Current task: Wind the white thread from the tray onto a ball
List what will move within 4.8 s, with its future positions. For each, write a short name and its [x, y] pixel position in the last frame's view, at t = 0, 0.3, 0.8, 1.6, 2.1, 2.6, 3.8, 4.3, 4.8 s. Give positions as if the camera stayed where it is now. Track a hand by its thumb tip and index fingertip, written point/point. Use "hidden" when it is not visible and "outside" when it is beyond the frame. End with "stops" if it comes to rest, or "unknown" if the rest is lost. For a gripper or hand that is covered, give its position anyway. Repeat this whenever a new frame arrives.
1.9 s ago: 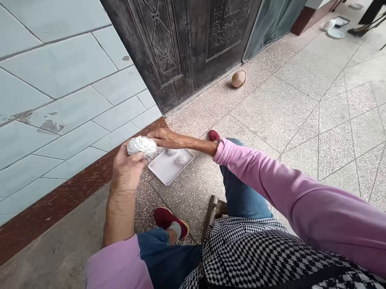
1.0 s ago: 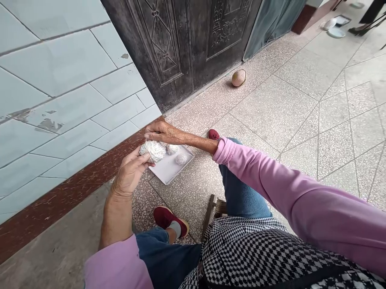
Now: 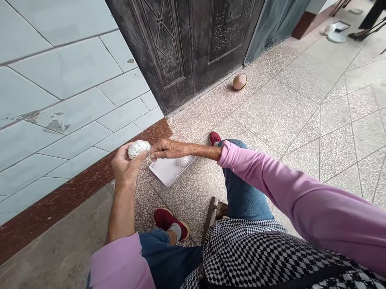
large white thread ball: [139, 149] [150, 149] [129, 145] [133, 141] [144, 144] [143, 140] [138, 140] [137, 139] [124, 136]
left hand: [150, 150]/[137, 144] [156, 148]/[153, 146] [136, 146]/[129, 145] [138, 143]/[132, 135] [149, 143]/[147, 139] [145, 141]/[140, 134] [141, 143]/[133, 132] [141, 144]/[134, 133] [126, 135]/[121, 139]
right hand: [147, 156]/[156, 160] [143, 130]/[155, 137] [145, 154]/[153, 157] [142, 144]/[149, 148] [143, 133]/[152, 139] [145, 130]/[149, 136] [143, 140]/[149, 142] [135, 151]/[141, 146] unknown

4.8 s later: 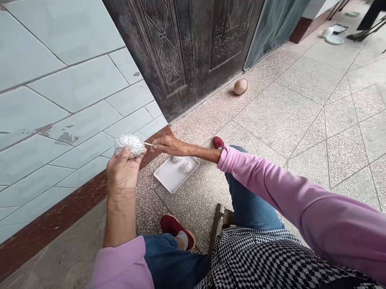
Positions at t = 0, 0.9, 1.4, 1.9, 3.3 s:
large white thread ball: [130, 145] [156, 151] [137, 150] [157, 153] [129, 150]
left hand: [132, 144]/[127, 148] [160, 153]/[154, 147] [147, 148]/[134, 147] [156, 150]/[154, 148] [130, 153]/[120, 149]

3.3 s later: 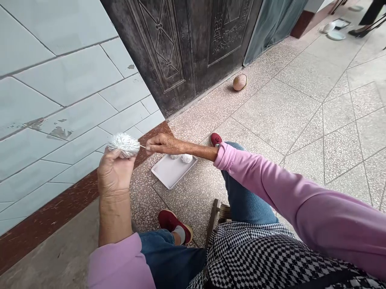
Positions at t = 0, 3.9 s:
large white thread ball: [124, 145] [133, 146]
left hand: [125, 148]/[115, 144] [140, 147]/[128, 144]

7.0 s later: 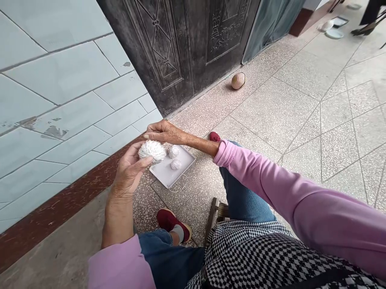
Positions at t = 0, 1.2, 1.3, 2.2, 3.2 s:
large white thread ball: [152, 151] [153, 150] [153, 151] [130, 146] [167, 150]
left hand: [153, 156]/[148, 143] [154, 149]/[153, 143] [155, 150]/[152, 142] [134, 143]/[124, 142] [172, 151]/[165, 139]

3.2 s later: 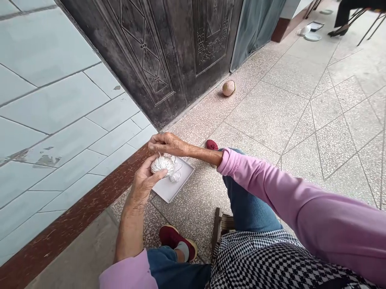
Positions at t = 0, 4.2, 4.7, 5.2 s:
large white thread ball: [163, 166] [146, 173] [125, 169] [151, 176]
left hand: [167, 167]/[161, 154] [149, 175]/[143, 164] [135, 168]/[121, 164] [156, 176]/[154, 166]
right hand: [146, 148]/[153, 152] [131, 159]/[148, 160] [133, 177]/[144, 178] [133, 164]/[147, 164]

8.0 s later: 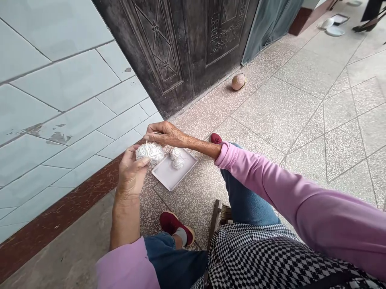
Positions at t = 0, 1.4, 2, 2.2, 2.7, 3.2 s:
large white thread ball: [150, 153] [155, 153] [130, 151] [134, 150] [139, 152] [144, 154]
left hand: [149, 156]/[139, 148] [156, 158]/[145, 143] [139, 150]/[122, 145] [141, 151]/[127, 144] [145, 152]/[132, 148] [152, 151]/[148, 147]
right hand: [140, 137]/[152, 141] [145, 139]/[152, 144] [144, 159]/[150, 163] [142, 161]/[151, 163] [144, 168]/[154, 170] [143, 157]/[153, 160]

